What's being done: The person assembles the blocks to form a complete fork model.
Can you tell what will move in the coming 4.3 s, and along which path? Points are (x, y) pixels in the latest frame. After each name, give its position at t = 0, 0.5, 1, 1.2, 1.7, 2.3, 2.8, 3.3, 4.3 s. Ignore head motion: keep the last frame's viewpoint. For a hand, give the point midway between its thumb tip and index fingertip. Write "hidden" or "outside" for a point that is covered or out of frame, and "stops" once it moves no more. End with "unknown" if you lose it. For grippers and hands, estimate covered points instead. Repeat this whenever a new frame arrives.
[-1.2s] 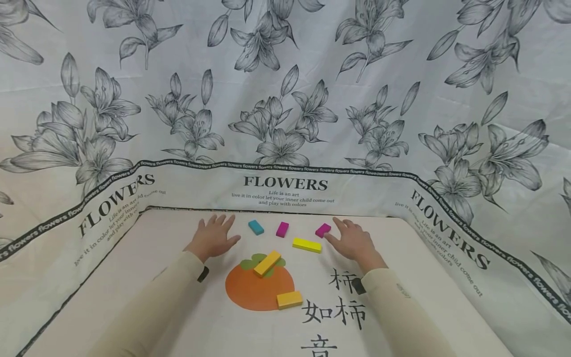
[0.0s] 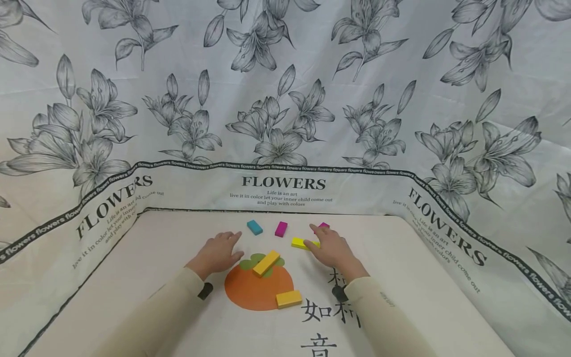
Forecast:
left hand: (251, 243) (255, 249) (258, 256) (259, 258) (263, 263) (265, 264) (267, 267) (267, 269) (277, 269)
right hand: (317, 233) (310, 237) (301, 244) (299, 246) (294, 250) (289, 254) stops

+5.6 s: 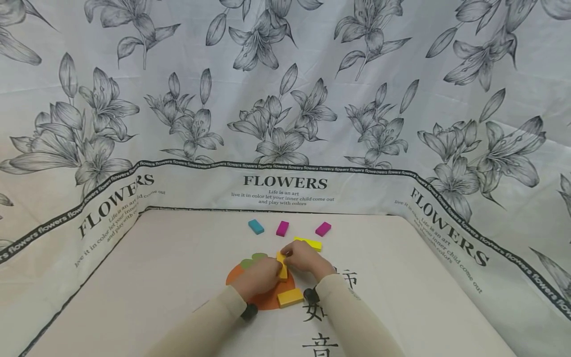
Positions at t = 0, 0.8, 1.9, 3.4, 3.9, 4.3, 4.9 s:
bright yellow block: (310, 244) (310, 244) (310, 244) (305, 243) (306, 243) (303, 244) (294, 244)
right hand: (291, 258) (291, 258) (309, 246) (321, 243) (321, 244) (317, 244) (309, 243)

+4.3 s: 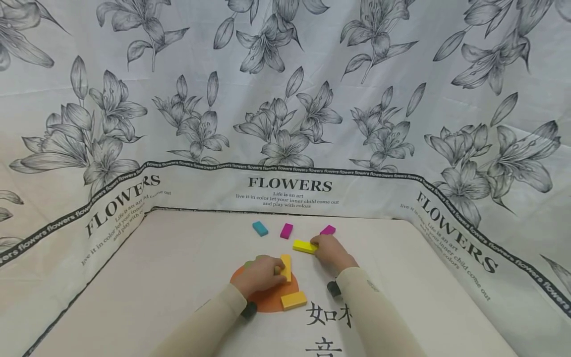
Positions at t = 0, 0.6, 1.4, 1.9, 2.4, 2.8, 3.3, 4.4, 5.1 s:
bright yellow block: (307, 247) (299, 247) (289, 249) stops
left hand: (294, 274) (294, 273) (294, 275) (294, 274) (294, 274) (294, 273) (293, 274) (295, 275) (299, 289)
right hand: (321, 247) (313, 246) (305, 249) stops

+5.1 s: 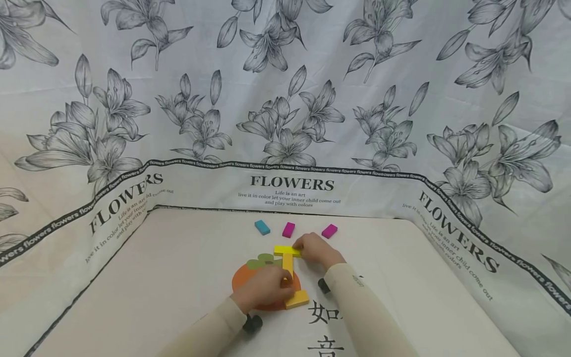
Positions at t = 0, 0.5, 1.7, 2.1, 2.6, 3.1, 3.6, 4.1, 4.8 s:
left hand: (302, 288) (305, 294) (308, 299) (303, 299) (298, 298) (297, 297) (295, 301) stops

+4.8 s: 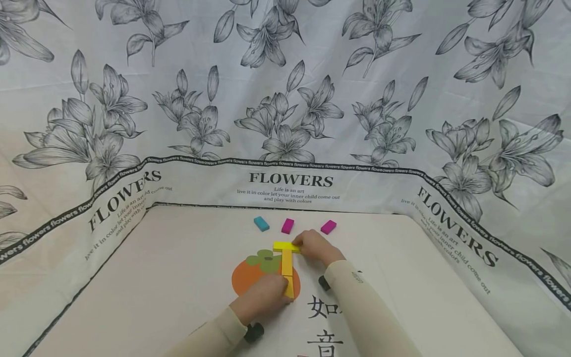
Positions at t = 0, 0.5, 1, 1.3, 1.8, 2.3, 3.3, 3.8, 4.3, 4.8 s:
left hand: (297, 298) (298, 298) (298, 298) (298, 297) (299, 289) (296, 291) (298, 283) (298, 285) stops
right hand: (306, 247) (306, 247) (306, 247) (306, 246) (306, 247) (306, 247) (304, 245) (310, 237) (321, 230) (332, 226)

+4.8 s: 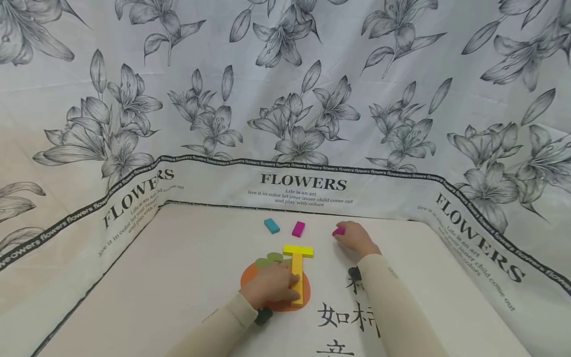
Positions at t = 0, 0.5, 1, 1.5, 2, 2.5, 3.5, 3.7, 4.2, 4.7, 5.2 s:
magenta block: (339, 231) (340, 231) (340, 231) (339, 232) (340, 233) (337, 235) (330, 237) (327, 237) (322, 239) (319, 240) (317, 241)
right hand: (345, 231) (350, 230) (349, 233) (349, 234) (349, 234) (348, 235) (339, 237) (337, 237) (332, 239) (329, 241) (327, 242)

